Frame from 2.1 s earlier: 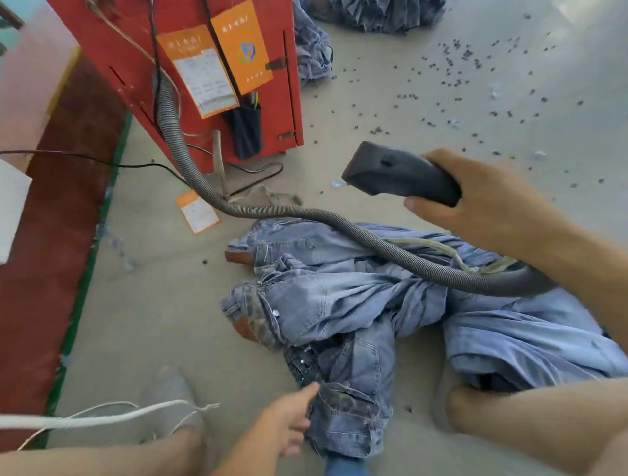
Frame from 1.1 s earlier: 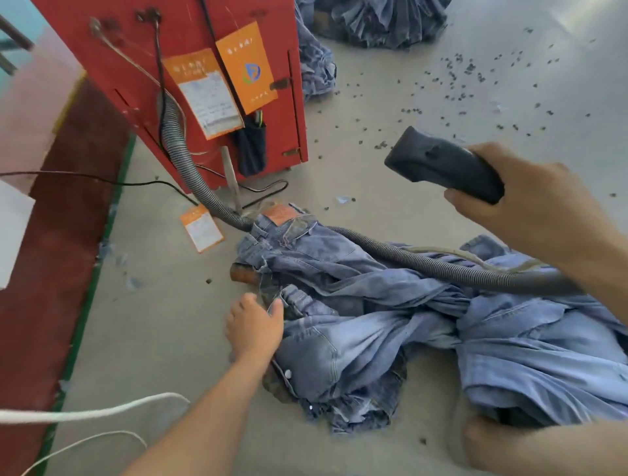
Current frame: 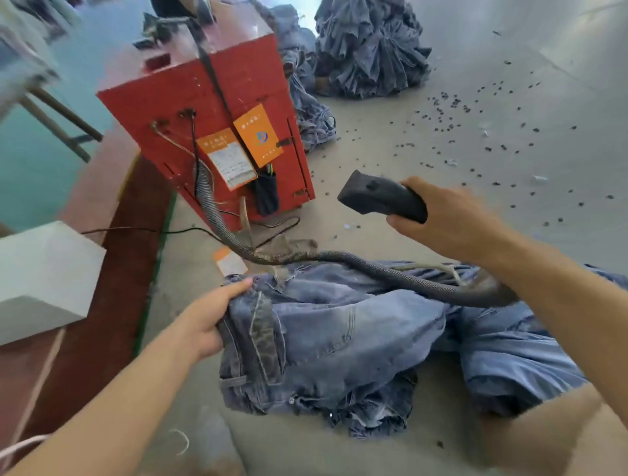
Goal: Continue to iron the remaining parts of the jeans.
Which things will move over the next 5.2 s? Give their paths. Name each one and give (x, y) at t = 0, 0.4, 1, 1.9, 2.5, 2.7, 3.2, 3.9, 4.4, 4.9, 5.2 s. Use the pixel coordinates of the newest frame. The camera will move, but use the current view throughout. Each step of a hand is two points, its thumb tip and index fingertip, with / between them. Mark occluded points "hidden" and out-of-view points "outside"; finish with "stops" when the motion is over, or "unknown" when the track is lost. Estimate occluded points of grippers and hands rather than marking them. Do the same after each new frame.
black handheld tool with hose: (383, 196) (370, 227) (351, 244) (333, 256) (320, 253) (350, 266) (330, 245) (313, 233) (326, 253) (337, 228) (329, 241)
blue jeans with camouflage pocket flaps: (334, 339) (320, 326) (330, 335) (340, 322) (336, 329) (337, 327) (318, 322) (325, 330) (329, 332) (334, 342) (329, 347)
left hand: (258, 281)/(268, 291) (244, 281)/(264, 284) (274, 299)/(288, 302) (267, 256)/(304, 263) (262, 256)/(315, 271) (255, 255)/(308, 267) (245, 250)/(274, 262) (233, 251)/(310, 281) (234, 250)/(311, 273) (289, 303)/(296, 294) (281, 327)/(305, 290)
right hand: (389, 216)/(394, 200) (379, 250)/(378, 233) (358, 265)/(366, 248) (341, 270)/(346, 261) (327, 269)/(335, 263) (356, 281)/(362, 272) (340, 267)/(343, 257) (318, 250)/(329, 245) (332, 271)/(337, 263) (342, 248)/(356, 243) (335, 259)/(347, 254)

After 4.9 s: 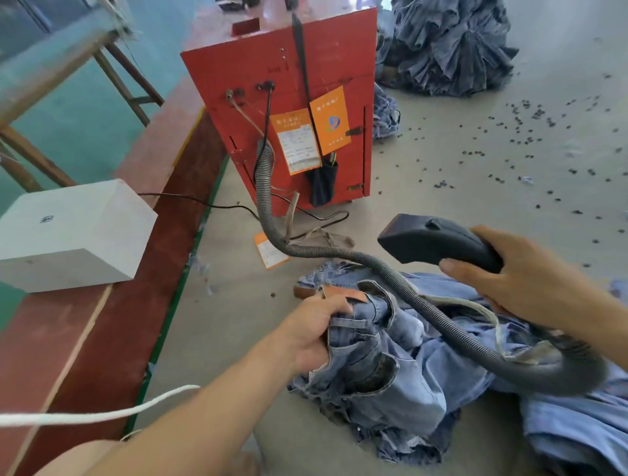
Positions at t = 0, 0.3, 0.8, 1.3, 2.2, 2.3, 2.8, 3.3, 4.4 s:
black handheld tool with hose: (439, 242) (424, 255) (426, 267) (429, 264) (403, 280) (402, 256) (402, 251) (441, 275) (431, 259)
blue jeans with camouflage pocket flaps: (397, 363) (392, 368) (395, 362) (397, 360) (408, 368) (403, 365) (413, 371) (402, 370) (403, 367)
left hand: (356, 312)/(365, 303) (346, 338)/(379, 303) (359, 320)/(371, 292) (350, 323)/(359, 295) (353, 334)/(377, 293) (353, 334)/(376, 292) (361, 345)/(388, 318) (371, 320)/(393, 334) (367, 364)/(395, 359)
right hand: (443, 266)/(458, 264) (430, 276)/(444, 274) (433, 289)/(442, 285) (432, 278)/(442, 279) (410, 298)/(418, 290) (406, 274)/(417, 267) (406, 267)/(417, 264) (443, 295)/(454, 292) (434, 276)/(448, 279)

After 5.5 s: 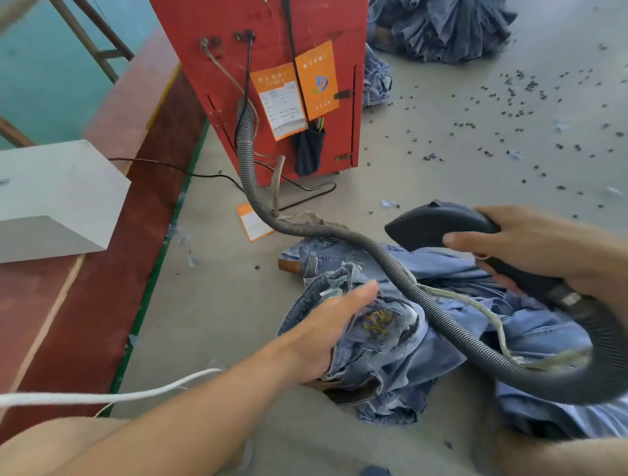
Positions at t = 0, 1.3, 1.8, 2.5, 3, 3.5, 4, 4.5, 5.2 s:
black handheld tool with hose: (442, 226) (417, 242) (443, 230) (406, 243) (432, 233) (436, 238) (429, 266) (428, 247) (409, 249)
blue jeans with camouflage pocket flaps: (385, 334) (383, 340) (382, 337) (385, 342) (384, 337) (384, 339) (385, 340) (384, 358) (385, 345)
left hand: (388, 303)/(399, 311) (375, 319)/(384, 274) (366, 303)/(366, 280) (354, 298)/(374, 299) (348, 298)/(361, 301) (349, 298)/(367, 297) (353, 306)/(370, 302) (366, 290)/(360, 319) (350, 311)/(365, 303)
right hand: (442, 238)/(455, 245) (418, 256)/(430, 262) (439, 241)/(453, 251) (409, 261)/(421, 261) (434, 247)/(444, 248) (438, 255)/(451, 254) (433, 280)/(444, 274) (430, 262)/(445, 263) (410, 266)/(421, 262)

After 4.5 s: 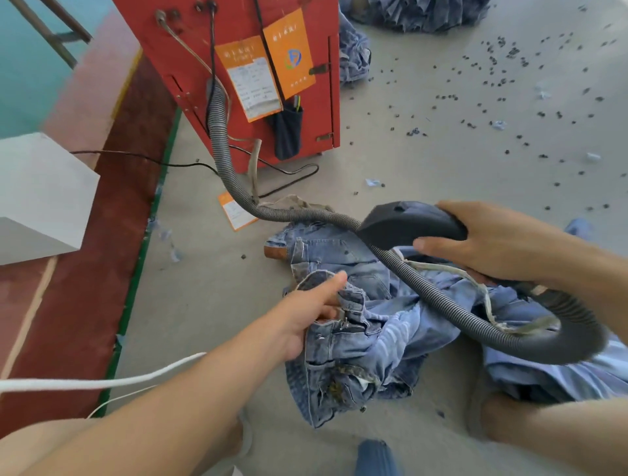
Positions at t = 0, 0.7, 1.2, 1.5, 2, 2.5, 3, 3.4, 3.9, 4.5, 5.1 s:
black handheld tool with hose: (411, 224) (393, 227) (392, 274) (406, 243) (377, 259) (407, 299) (378, 289) (382, 288) (377, 272) (396, 237) (391, 260)
blue jeans with camouflage pocket flaps: (373, 339) (373, 326) (372, 328) (369, 320) (373, 323) (360, 339) (357, 330) (359, 328) (360, 326) (368, 322) (369, 323)
left hand: (351, 272)/(348, 302) (337, 295)/(351, 285) (339, 300)/(353, 270) (337, 293)/(350, 261) (343, 301)/(357, 265) (326, 316)/(335, 316) (310, 296)/(320, 292) (313, 289)/(329, 289) (313, 293)/(329, 293) (316, 290)/(342, 295) (309, 263)/(349, 281)
right hand: (414, 239)/(430, 239) (394, 245)/(405, 240) (399, 290)/(409, 280) (408, 258)/(422, 253) (382, 273)/(396, 265) (413, 310)/(413, 292) (385, 304)/(396, 293) (390, 303)/(402, 293) (382, 286)/(391, 280) (405, 259)/(408, 248) (403, 283)/(400, 263)

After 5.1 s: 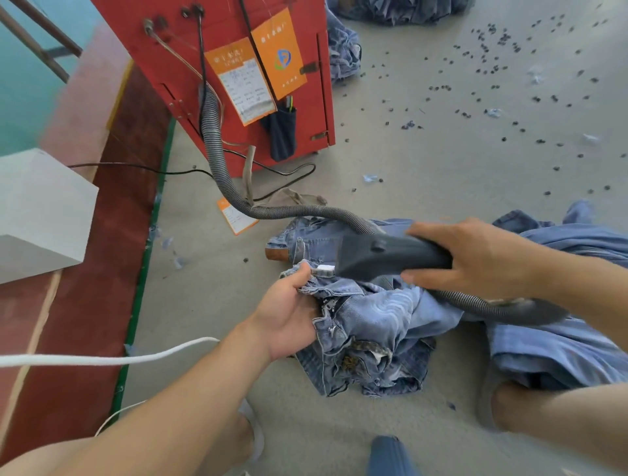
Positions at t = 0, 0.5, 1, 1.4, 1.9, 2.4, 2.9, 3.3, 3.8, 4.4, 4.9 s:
black handheld tool with hose: (391, 255) (400, 250) (412, 234) (399, 242) (398, 243) (377, 246) (386, 221) (384, 277) (404, 265) (371, 274) (400, 262)
blue jeans with camouflage pocket flaps: (373, 319) (377, 317) (376, 322) (372, 321) (369, 323) (371, 323) (373, 328) (375, 339) (377, 335) (382, 336) (362, 328)
left hand: (310, 262)/(351, 278) (312, 259)/(360, 276) (343, 322)/(362, 299) (334, 292)/(351, 286) (322, 291)/(339, 280) (338, 304)/(359, 287) (363, 317)/(381, 314) (364, 333)/(373, 310) (356, 331)/(367, 337) (349, 336)/(347, 342) (316, 279)/(343, 299)
right hand: (404, 277)/(400, 257) (412, 268)/(412, 253) (422, 253)/(423, 242) (408, 261)/(413, 250) (406, 257)/(413, 251) (385, 263)/(392, 253) (394, 239)/(402, 234) (392, 289)/(393, 280) (415, 273)/(415, 263) (384, 289)/(383, 276) (407, 272)/(416, 264)

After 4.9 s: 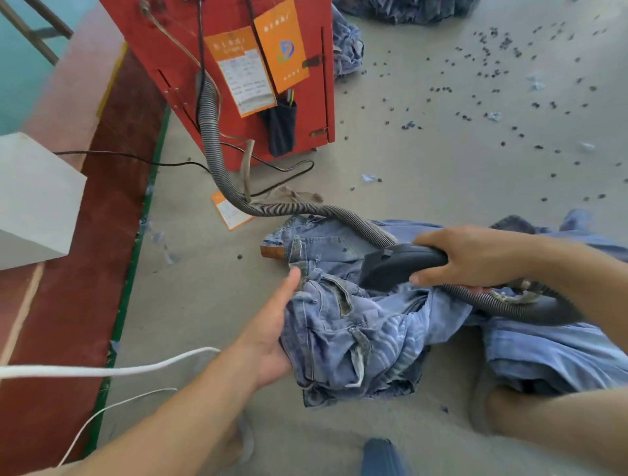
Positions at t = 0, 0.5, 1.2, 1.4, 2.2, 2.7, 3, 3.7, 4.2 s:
black handheld tool with hose: (402, 265) (401, 268) (397, 271) (403, 249) (393, 272) (379, 241) (392, 264) (399, 249) (385, 241)
blue jeans with camouflage pocket flaps: (361, 332) (356, 340) (361, 341) (356, 317) (365, 322) (371, 320) stops
left hand: (315, 280)/(342, 301) (302, 279)/(299, 302) (291, 296)/(297, 314) (284, 261)/(301, 262) (301, 257)/(318, 257) (320, 266)/(339, 262) (323, 269)/(343, 267) (326, 272)/(336, 279) (324, 260)/(339, 264)
right hand: (410, 275)/(418, 268) (408, 280)/(419, 269) (403, 284)/(411, 270) (409, 265)/(411, 254) (405, 293)/(395, 268) (383, 262)/(393, 254) (398, 284)/(405, 270) (409, 269)/(411, 254) (394, 266)/(396, 249)

